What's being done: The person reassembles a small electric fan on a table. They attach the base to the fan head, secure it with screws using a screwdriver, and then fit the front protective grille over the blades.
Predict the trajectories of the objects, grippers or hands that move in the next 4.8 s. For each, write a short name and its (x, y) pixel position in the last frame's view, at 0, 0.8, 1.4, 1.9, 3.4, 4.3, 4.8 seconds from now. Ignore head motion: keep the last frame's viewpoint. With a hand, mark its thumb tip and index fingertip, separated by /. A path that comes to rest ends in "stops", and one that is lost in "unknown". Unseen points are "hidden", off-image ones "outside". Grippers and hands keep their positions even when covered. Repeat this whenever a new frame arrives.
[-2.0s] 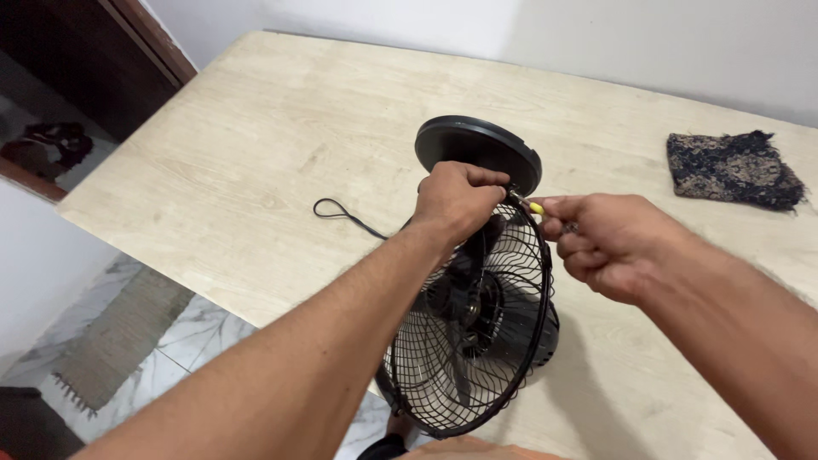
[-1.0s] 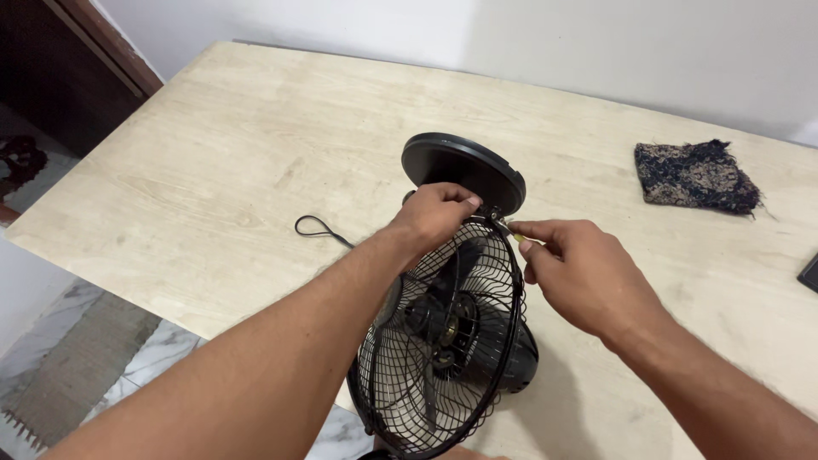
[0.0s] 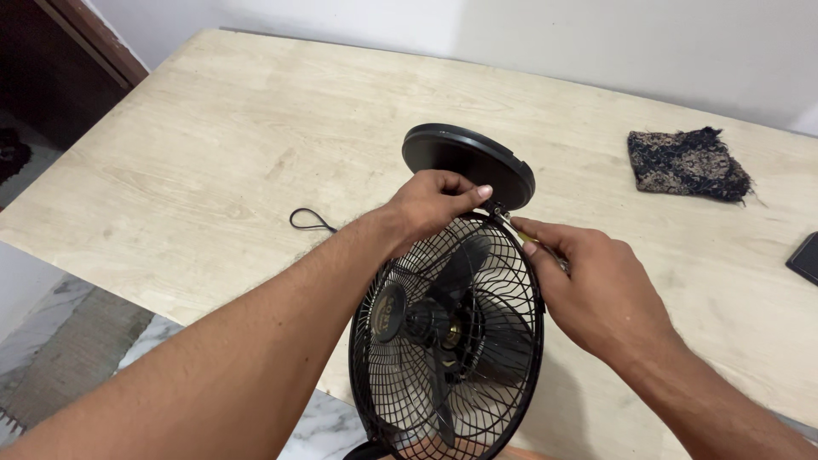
small black electric fan: (456, 319) (460, 318) (454, 315) (456, 323) (457, 311) (514, 270) (522, 255)
yellow and red screwdriver: (529, 240) (524, 228) (541, 232) (519, 232) (547, 270) (683, 226) (646, 325)
left hand: (490, 191)/(479, 202) (496, 216)/(491, 202) (485, 215)/(487, 200) (488, 228)/(491, 207) (451, 195)/(443, 198) (499, 220)/(468, 178) (568, 219)/(582, 126)
right hand: (524, 242)/(517, 225) (537, 240)/(527, 225) (546, 225)/(527, 226) (537, 250)/(518, 227) (510, 256)/(553, 276) (626, 215)/(647, 231) (573, 316)/(606, 309)

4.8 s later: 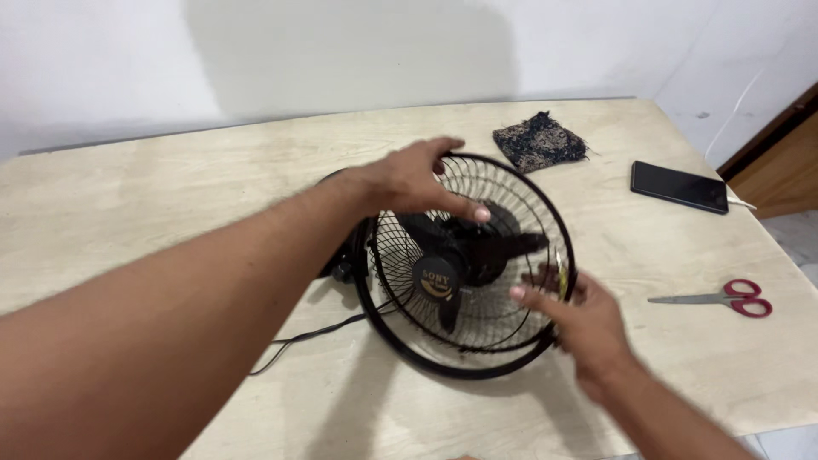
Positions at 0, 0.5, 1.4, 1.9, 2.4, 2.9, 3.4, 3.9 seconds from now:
small black electric fan: (454, 262) (470, 207) (428, 179) (367, 175) (396, 228) (397, 213) (438, 168) (474, 168)
yellow and red screwdriver: (562, 279) (616, 45) (487, 218) (488, 109) (514, 199) (497, 159) (576, 82) (633, 95)
black fan power cord: (313, 333) (313, 333) (313, 333) (313, 333) (313, 333) (313, 333) (313, 333) (279, 262)
left hand: (483, 218)/(456, 145) (451, 162)/(431, 138) (290, 129)/(331, 141) (253, 174)/(283, 164) (322, 276)/(308, 224) (318, 239)/(286, 195) (342, 303)/(354, 292) (312, 353)/(304, 340)
right hand: (513, 295)/(530, 279) (560, 121)/(585, 69) (471, 160)/(437, 186) (465, 135)/(458, 115) (478, 243)/(469, 181) (465, 209)/(467, 173) (517, 112)/(531, 93) (578, 103)/(587, 97)

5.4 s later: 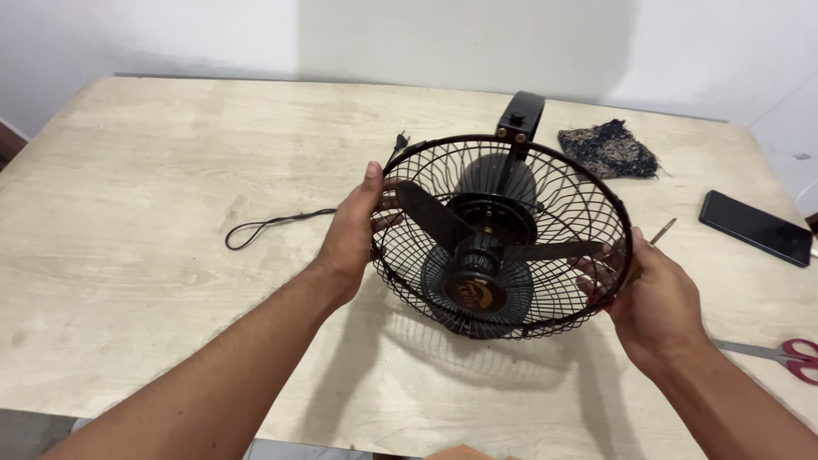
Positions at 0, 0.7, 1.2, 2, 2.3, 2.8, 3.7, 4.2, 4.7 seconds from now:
small black electric fan: (488, 243) (497, 247) (507, 246) (498, 245) (498, 245) (479, 248) (450, 200) (452, 193) (457, 203)
yellow and red screwdriver: (649, 245) (639, 313) (608, 371) (505, 377) (500, 374) (486, 380) stops
left hand: (371, 165)/(410, 189) (356, 170)/(387, 191) (375, 210)/(389, 220) (368, 314)/(389, 340) (361, 291)/(379, 311) (368, 195)/(387, 211) (343, 147)/(379, 167) (342, 146)/(356, 165) (339, 176)/(344, 188)
right hand: (637, 236)/(603, 237) (665, 255)/(626, 277) (630, 328)/(609, 321) (503, 357)/(530, 372) (526, 355)/(526, 368) (584, 278)/(528, 291) (549, 203)/(497, 214) (571, 221)/(521, 235) (616, 245)/(558, 251)

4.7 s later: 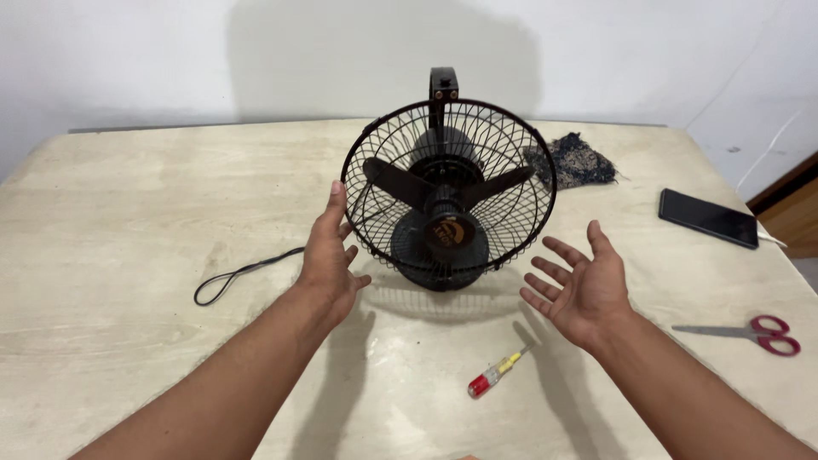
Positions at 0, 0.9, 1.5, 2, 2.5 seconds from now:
left hand: (335, 187)/(337, 203) (378, 322)/(335, 254) (472, 445)/(402, 321) (473, 400)/(426, 269) (475, 302)/(397, 195)
right hand: (594, 224)/(543, 240) (656, 306)/(635, 231) (574, 391)/(630, 260) (556, 326)/(654, 172) (535, 296)/(587, 180)

